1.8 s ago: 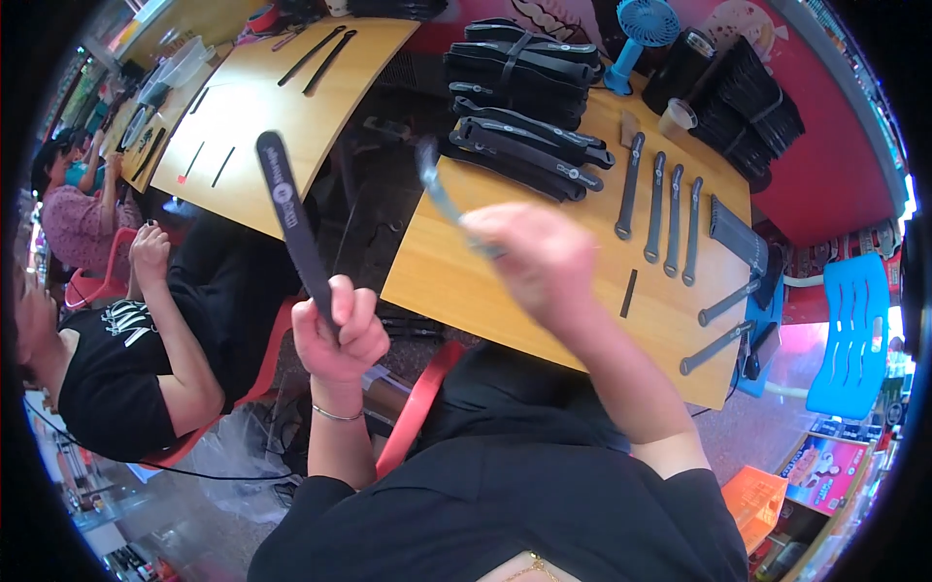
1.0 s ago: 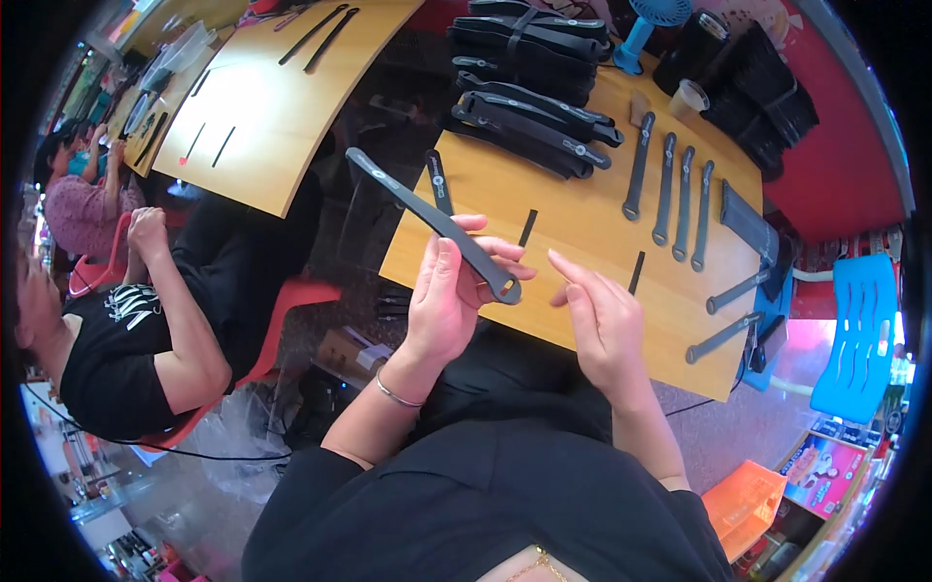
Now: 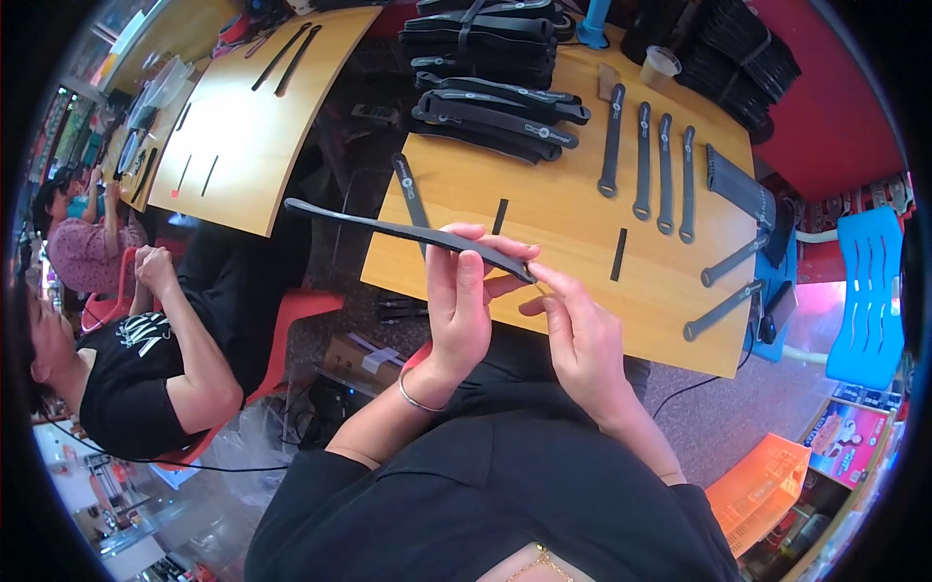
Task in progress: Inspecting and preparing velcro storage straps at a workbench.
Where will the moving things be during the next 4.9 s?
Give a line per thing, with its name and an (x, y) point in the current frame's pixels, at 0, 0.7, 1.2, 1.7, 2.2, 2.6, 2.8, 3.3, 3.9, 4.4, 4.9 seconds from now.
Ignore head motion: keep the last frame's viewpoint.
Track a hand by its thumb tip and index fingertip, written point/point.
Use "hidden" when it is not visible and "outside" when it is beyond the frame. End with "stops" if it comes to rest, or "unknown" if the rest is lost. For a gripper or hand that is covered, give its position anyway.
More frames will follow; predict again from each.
stuck-together grey velcro straps: (415, 234) (399, 272) (400, 303) (406, 298) (415, 328) (412, 310) (414, 307) (417, 226) (447, 176) (527, 156) (506, 155)
thin wooden pick: (542, 291) (534, 281) (526, 283) (527, 282) (529, 282) (528, 277) (530, 280) (535, 275) (540, 270) hidden hidden
left hand: (464, 248)/(486, 223) (525, 269)/(512, 229) (521, 275)/(505, 241) (521, 277)/(505, 246) (530, 285)/(511, 256) (526, 273)/(512, 228) (525, 273)/(507, 218) (515, 260)/(524, 236) (525, 265)/(518, 240) (524, 264)/(529, 249) (528, 275)/(526, 268)
right hand: (551, 300)/(541, 262) (545, 292)/(537, 255) (536, 288)/(532, 262) (531, 286)/(534, 267) (536, 283)/(542, 266) (535, 283)/(537, 249) (538, 284)/(538, 249) (552, 277)/(538, 255) (547, 273)/(540, 256) (549, 277)/(542, 261) (558, 284)/(551, 269)

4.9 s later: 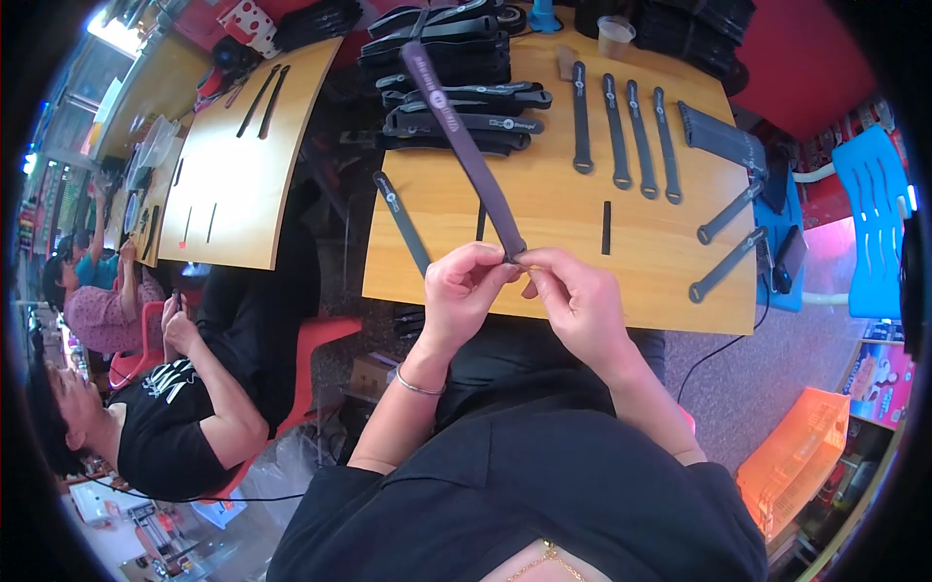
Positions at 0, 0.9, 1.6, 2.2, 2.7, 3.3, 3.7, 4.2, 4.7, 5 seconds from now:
grey velcro strap with logo: hidden hidden (600, 262) (473, 203) (563, 275) (735, 113) (520, 172) (413, 206) stops
stuck-together grey velcro straps: (467, 154) (456, 192) (574, 269) (473, 207) (533, 223) (425, 213) (407, 221) (380, 225) (376, 213) (311, 238)
thin wooden pick: hidden hidden hidden hidden hidden hidden hidden (523, 217) (531, 228) (530, 242)
left hand: (513, 264)/(509, 257) (527, 266)/(527, 273) (530, 335)/(517, 333) (527, 279)/(548, 244) (541, 307)/(562, 299) (424, 260)/(427, 256) (402, 258)/(406, 248) (389, 259)/(395, 249) (389, 252)/(394, 241) (341, 252)/(384, 257)
right hand: (540, 267)/(530, 254) (534, 273)/(532, 263) (625, 217)/(622, 217) (530, 317)/(523, 291) (607, 235)/(602, 234) (852, 133)/(841, 111) (565, 119)/(555, 109) (458, 238)/(441, 233) (454, 266)/(444, 245) (511, 217)/(484, 211)

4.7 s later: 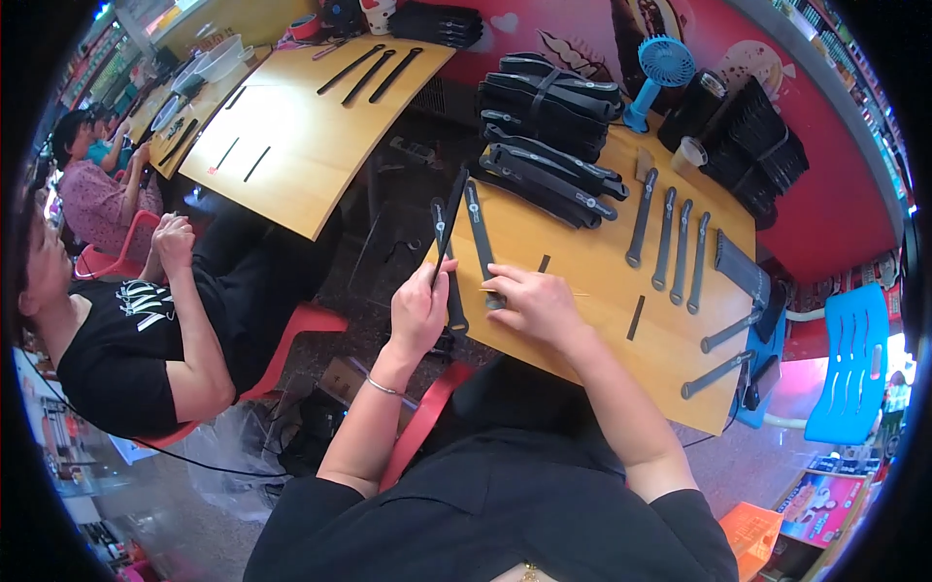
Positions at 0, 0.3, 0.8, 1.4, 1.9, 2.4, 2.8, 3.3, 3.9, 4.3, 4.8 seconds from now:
stuck-together grey velcro straps: (449, 230) (400, 228) (502, 257) (497, 270) (495, 276) (486, 314) (483, 302) (504, 380) (499, 353) (504, 374) (520, 386)
thin wooden pick: (580, 295) (582, 308) (588, 336) (592, 329) (590, 322) (595, 323) (595, 321) (592, 320) (584, 315) (579, 312) (577, 316)
left hand: (449, 271)/(454, 262) (426, 254)/(462, 275) (541, 280)/(573, 275) (585, 299)/(581, 289) (589, 300)/(581, 289) (591, 318)/(582, 310) (585, 315)/(579, 299) (587, 326)/(580, 312) (578, 319)/(572, 299) (570, 314)/(574, 305) (567, 322)/(573, 312)
right hand: (500, 305)/(498, 283) (590, 284)/(563, 270) (593, 343)/(599, 310) (595, 339)/(599, 305) (603, 332)/(598, 305) (604, 330)/(598, 304) (602, 328)/(596, 307) (601, 328)/(596, 305) (595, 328)/(593, 303) stops

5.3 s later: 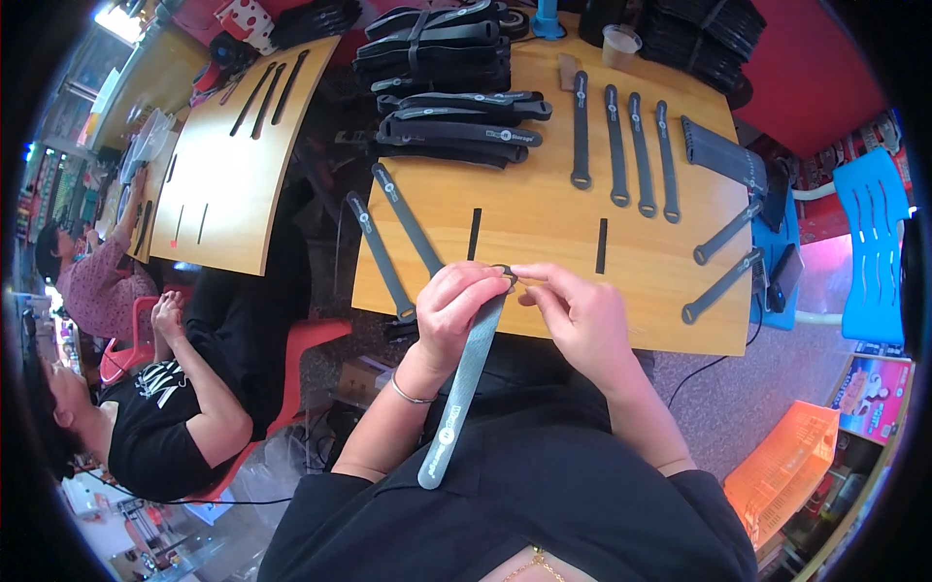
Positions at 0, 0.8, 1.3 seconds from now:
stuck-together grey velcro straps: (466, 378) (421, 323) (554, 175)
left hand: (506, 288)/(506, 274) (505, 272)/(496, 257) (513, 274)/(509, 264)

